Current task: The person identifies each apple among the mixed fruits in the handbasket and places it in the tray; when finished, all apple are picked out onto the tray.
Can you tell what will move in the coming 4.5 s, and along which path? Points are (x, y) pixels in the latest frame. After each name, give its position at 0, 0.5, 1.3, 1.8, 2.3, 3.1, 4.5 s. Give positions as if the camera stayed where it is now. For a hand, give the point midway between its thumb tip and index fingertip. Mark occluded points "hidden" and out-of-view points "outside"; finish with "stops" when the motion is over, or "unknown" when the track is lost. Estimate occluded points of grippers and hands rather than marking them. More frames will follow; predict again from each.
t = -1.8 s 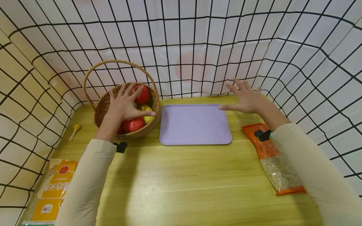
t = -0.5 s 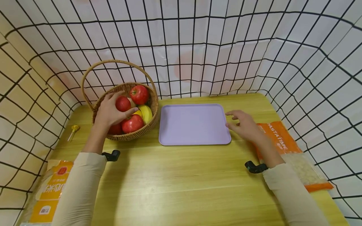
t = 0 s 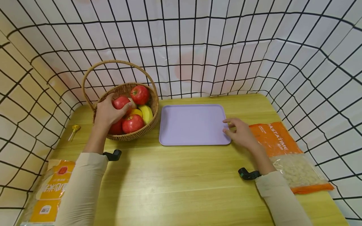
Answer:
red apple: (121, 105) (121, 105) (125, 102) (142, 102) (170, 107) (182, 110) (180, 109)
left hand: (125, 98) (125, 101) (131, 98) (148, 100) (175, 104) (185, 108) (183, 109)

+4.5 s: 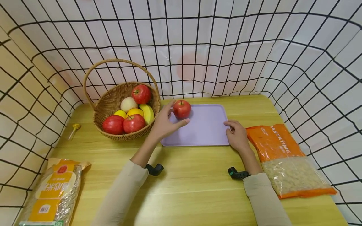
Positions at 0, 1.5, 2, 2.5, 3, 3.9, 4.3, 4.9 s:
red apple: (141, 95) (141, 95) (141, 94) (142, 93) (143, 94) (142, 93) (139, 98) (149, 104)
left hand: (184, 110) (148, 92) (146, 91) (145, 90) (145, 91) (146, 91) (144, 95) (154, 101)

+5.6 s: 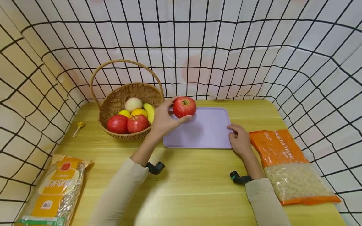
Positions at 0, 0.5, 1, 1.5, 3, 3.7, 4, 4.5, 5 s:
red apple: (184, 108) (203, 109) (209, 111) stops
left hand: (187, 106) (205, 107) (210, 109) (210, 110) (148, 114) (142, 117) (144, 118) (144, 124) (146, 121)

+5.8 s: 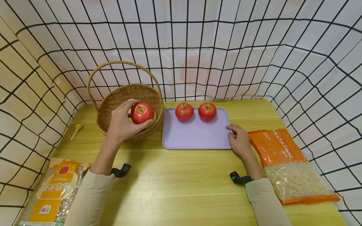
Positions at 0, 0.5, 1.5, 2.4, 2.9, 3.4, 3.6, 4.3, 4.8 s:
red apple: (142, 114) (152, 113) (181, 128) (185, 130) stops
left hand: (149, 112) (160, 111) (186, 128) (190, 128) (187, 128) (155, 118) (144, 117) (136, 117) (135, 120)

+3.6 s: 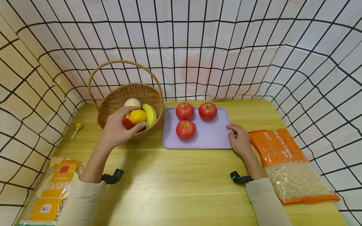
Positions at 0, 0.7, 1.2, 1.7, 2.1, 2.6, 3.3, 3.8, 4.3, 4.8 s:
red apple: (126, 124) (126, 124) (124, 124) (125, 124) (125, 125) (127, 126) (129, 118) (138, 113) (151, 111) (173, 112)
left hand: (145, 116) (137, 117) (135, 119) (134, 122) (132, 124) (135, 125) (137, 116) (145, 111) (159, 109) (180, 109)

